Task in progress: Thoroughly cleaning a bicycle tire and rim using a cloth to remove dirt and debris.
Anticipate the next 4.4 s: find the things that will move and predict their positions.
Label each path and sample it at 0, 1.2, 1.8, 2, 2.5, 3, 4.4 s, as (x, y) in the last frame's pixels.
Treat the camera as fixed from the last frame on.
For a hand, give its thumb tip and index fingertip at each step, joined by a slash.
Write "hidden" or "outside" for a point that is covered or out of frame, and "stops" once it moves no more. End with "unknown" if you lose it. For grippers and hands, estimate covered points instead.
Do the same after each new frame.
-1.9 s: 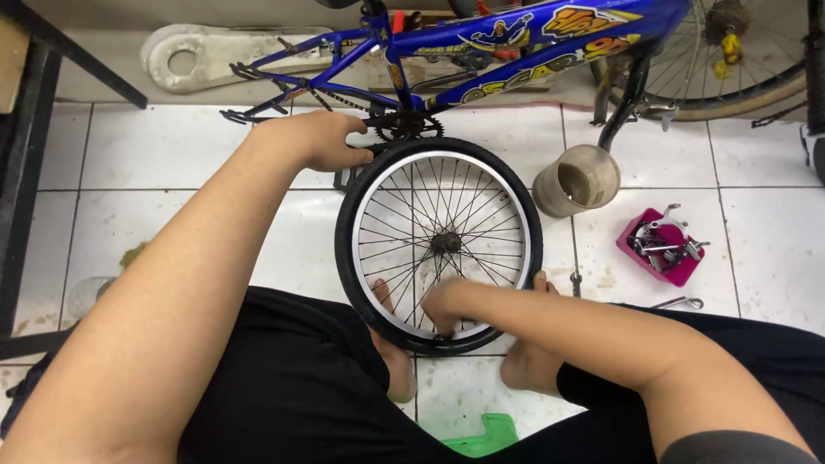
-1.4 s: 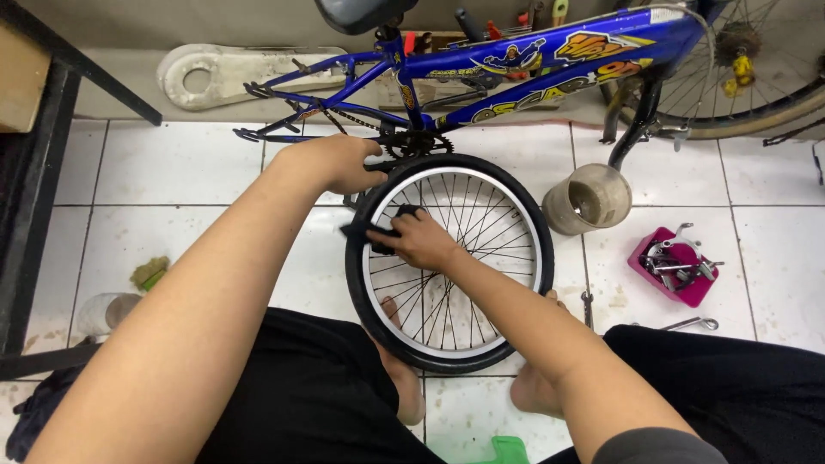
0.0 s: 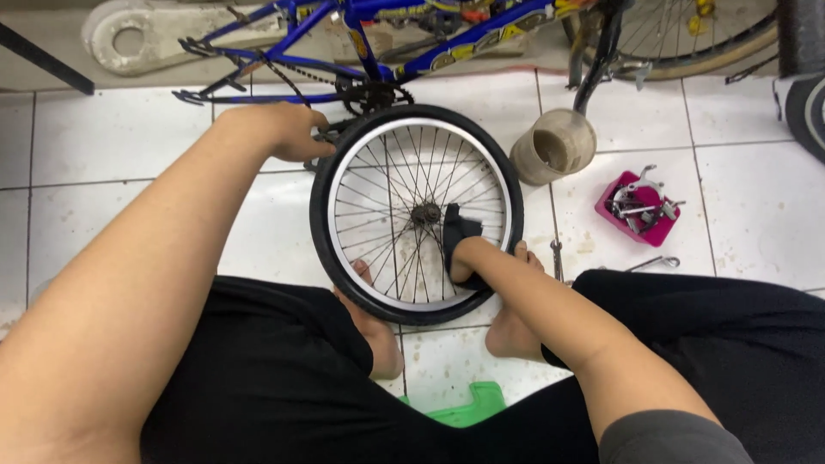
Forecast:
bicycle wheel with black tire and silver rim: (418, 214) (412, 221) (422, 202) (441, 200) (423, 190) (370, 157) (331, 156)
black cleaning cloth: (460, 240) (337, 268) (420, 154) (445, 160) (496, 174) (432, 319) (456, 173)
left hand: (327, 151)/(316, 129) (336, 172)/(309, 179) (357, 155)/(343, 144) (403, 137)/(384, 104) (439, 156)/(434, 64) (368, 109)/(339, 20) (306, 133)/(284, 38)
right hand: (463, 277)/(464, 270) (328, 285)/(339, 287) (399, 143)/(398, 145) (414, 136)/(410, 128) (468, 142)/(443, 124) (439, 333)/(438, 321) (455, 156)/(450, 134)

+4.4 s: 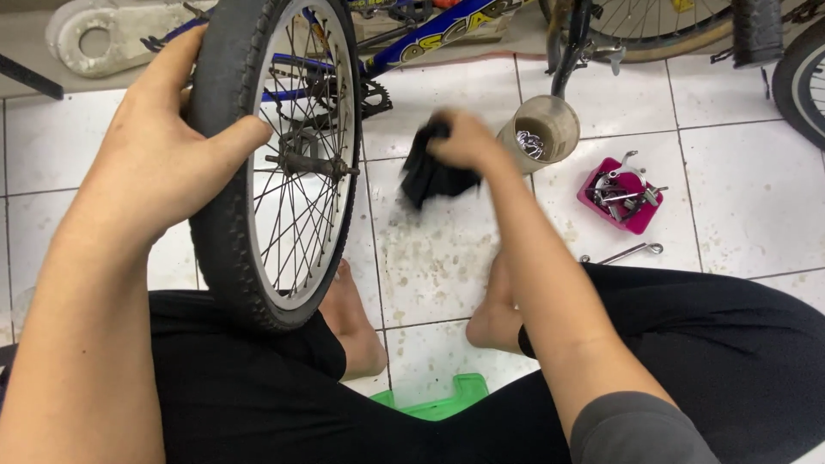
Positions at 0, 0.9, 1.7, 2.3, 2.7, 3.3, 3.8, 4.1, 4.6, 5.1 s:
bicycle wheel with black tire and silver rim: (278, 157) (294, 168) (297, 167) (304, 155) (308, 152) (306, 159) (310, 160) (295, 164) (290, 145) (286, 137)
black cleaning cloth: (434, 168) (421, 221) (401, 210) (403, 201) (403, 201) (403, 201) (406, 222) (474, 78) (488, 74) (502, 69)
left hand: (246, 134)/(213, 29) (272, 194)/(222, 29) (277, 190)/(214, 72) (290, 200)/(222, 81) (291, 225)/(237, 112) (334, 230)/(258, 111) (327, 209)/(246, 81) (312, 211)/(236, 89) (310, 205)/(231, 90) (315, 190)/(233, 75)
right hand: (438, 148)/(432, 125) (426, 192)/(417, 195) (414, 181)/(407, 169) (419, 140)/(419, 132) (399, 108)/(400, 92) (419, 134)/(421, 133) (410, 218)/(423, 220) (459, 93)/(468, 95) (406, 104)/(408, 104) (484, 91)/(491, 81)

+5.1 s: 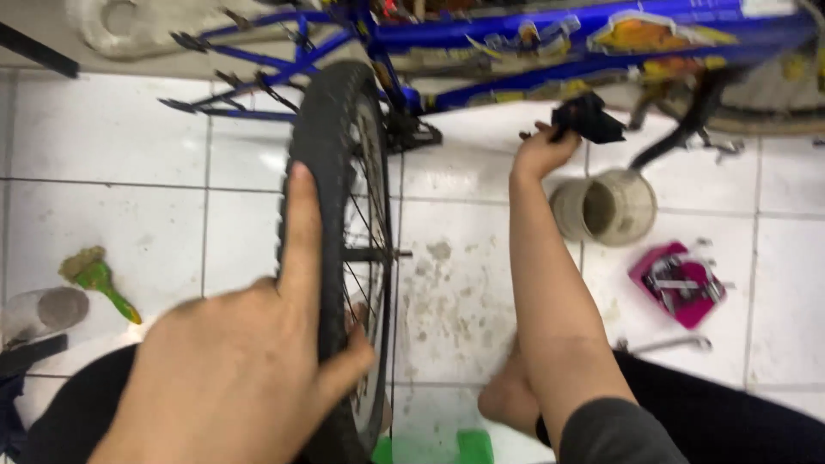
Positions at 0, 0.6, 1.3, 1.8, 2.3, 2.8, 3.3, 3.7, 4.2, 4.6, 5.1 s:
bicycle wheel with black tire and silver rim: (338, 255) (317, 285) (425, 363) (470, 423) (463, 404) (475, 361) (390, 266) (374, 237) (361, 236) (365, 251) (414, 289)
black cleaning cloth: (588, 119) (496, 141) (575, 174) (582, 183) (628, 178) (654, 223) (788, 254) (697, 246) (677, 241) (583, 240) (510, 271)
left hand: (363, 324)/(279, 169) (306, 328)/(218, 159) (420, 406)/(481, 288) outside outside/(490, 455) (442, 434)/(445, 330) (306, 296)/(311, 232) (284, 246)/(269, 211) (260, 288)/(237, 236) (317, 198)/(284, 217) (394, 237)/(366, 259)
right hand: (555, 128)/(565, 117) (508, 137)/(516, 132) (573, 124)/(584, 127) (624, 125)/(652, 133) (666, 116)/(666, 156) (723, 106)/(705, 103) outside (684, 122)/(677, 104) (648, 138)/(642, 114) (565, 191)/(546, 167) (466, 249)/(494, 150)

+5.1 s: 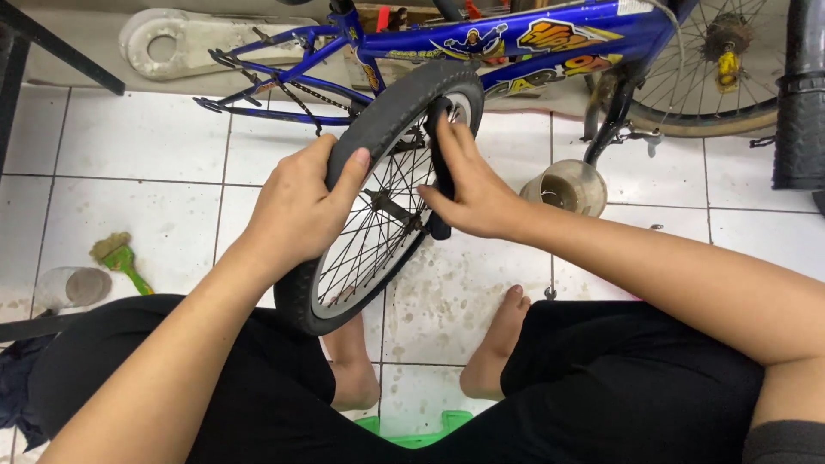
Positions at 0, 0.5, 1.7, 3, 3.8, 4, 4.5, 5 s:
bicycle wheel with black tire and silver rim: (378, 198) (386, 195) (377, 198) (388, 208) (395, 264) (390, 250) (397, 258) (409, 262)
black cleaning cloth: (440, 168) (456, 177) (405, 165) (440, 210) (502, 259) (491, 243) (482, 236) (461, 213)
left hand: (360, 148)/(343, 180) (369, 159)/(350, 189) (363, 172)/(335, 191) (367, 198)/(353, 195) (375, 210)/(356, 209) (363, 185)/(339, 184) (325, 200)/(305, 202) (330, 222)/(315, 200)
right hand: (423, 191)/(437, 111) (442, 186)/(442, 115) (425, 181)/(388, 156) (439, 202)/(432, 125) (492, 251)/(481, 246) (491, 244)/(479, 238) (488, 232)/(477, 227) (473, 210)/(451, 189)

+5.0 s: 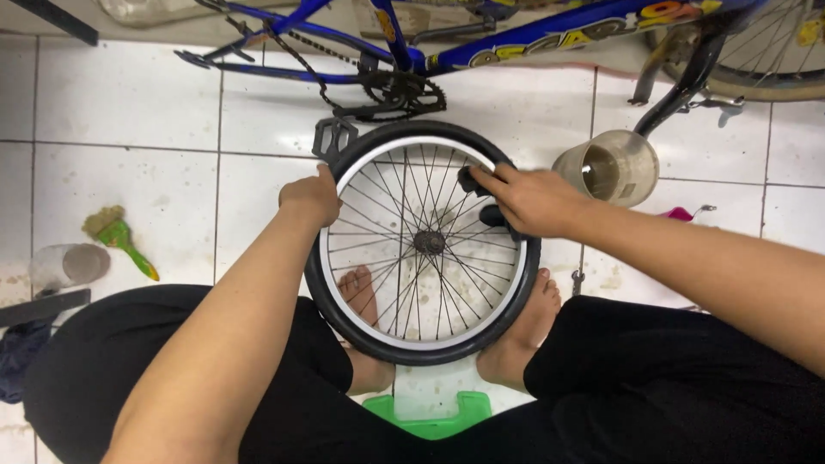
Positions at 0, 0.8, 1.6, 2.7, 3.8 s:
bicycle wheel with black tire and silver rim: (423, 242) (418, 242) (420, 246) (422, 244) (408, 227)
black cleaning cloth: (487, 200) (474, 178) (480, 185) (492, 305) (491, 262)
left hand: (334, 198)/(316, 170) (320, 220)/(344, 171) (321, 218)/(343, 172) (341, 215)/(345, 200) (521, 289)/(531, 266)
right hand: (502, 197)/(476, 170) (460, 156)/(441, 144) (496, 192)/(477, 165) (516, 343)/(518, 339) (562, 255)/(525, 245)

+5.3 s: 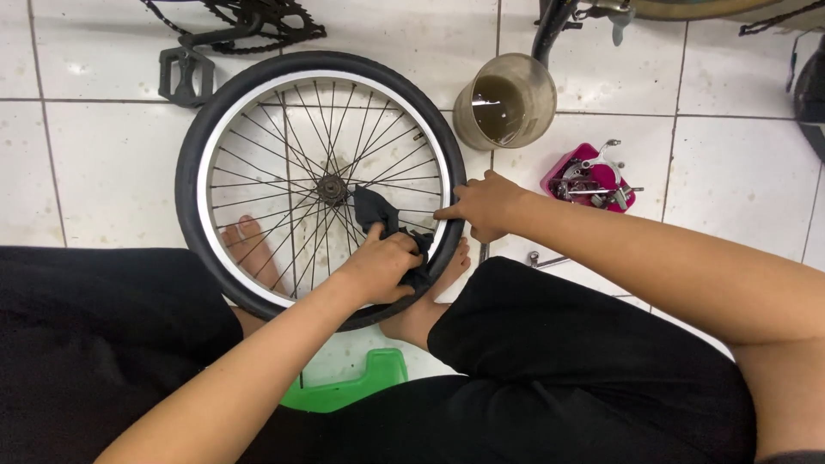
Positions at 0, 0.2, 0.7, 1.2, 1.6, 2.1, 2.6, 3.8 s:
bicycle wheel with black tire and silver rim: (322, 191) (322, 191) (319, 189) (319, 187) (319, 188) (323, 185) (324, 185) (363, 184)
black cleaning cloth: (389, 232) (390, 231) (375, 224) (372, 227) (363, 243) (353, 248) (362, 333) (295, 258)
left hand: (411, 289)/(415, 265) (419, 273)/(418, 257) (410, 264)/(409, 266) (413, 259)/(420, 248) (402, 271)/(404, 276) (372, 289)/(384, 275) (403, 297)/(404, 274) (273, 264)/(280, 230)
right hand: (476, 228)/(443, 216) (476, 228)/(443, 217) (471, 229)/(440, 219) (473, 228)/(442, 217) (471, 231)/(438, 220) (473, 233)/(441, 223) (474, 229)/(442, 220) (497, 238)/(462, 224)

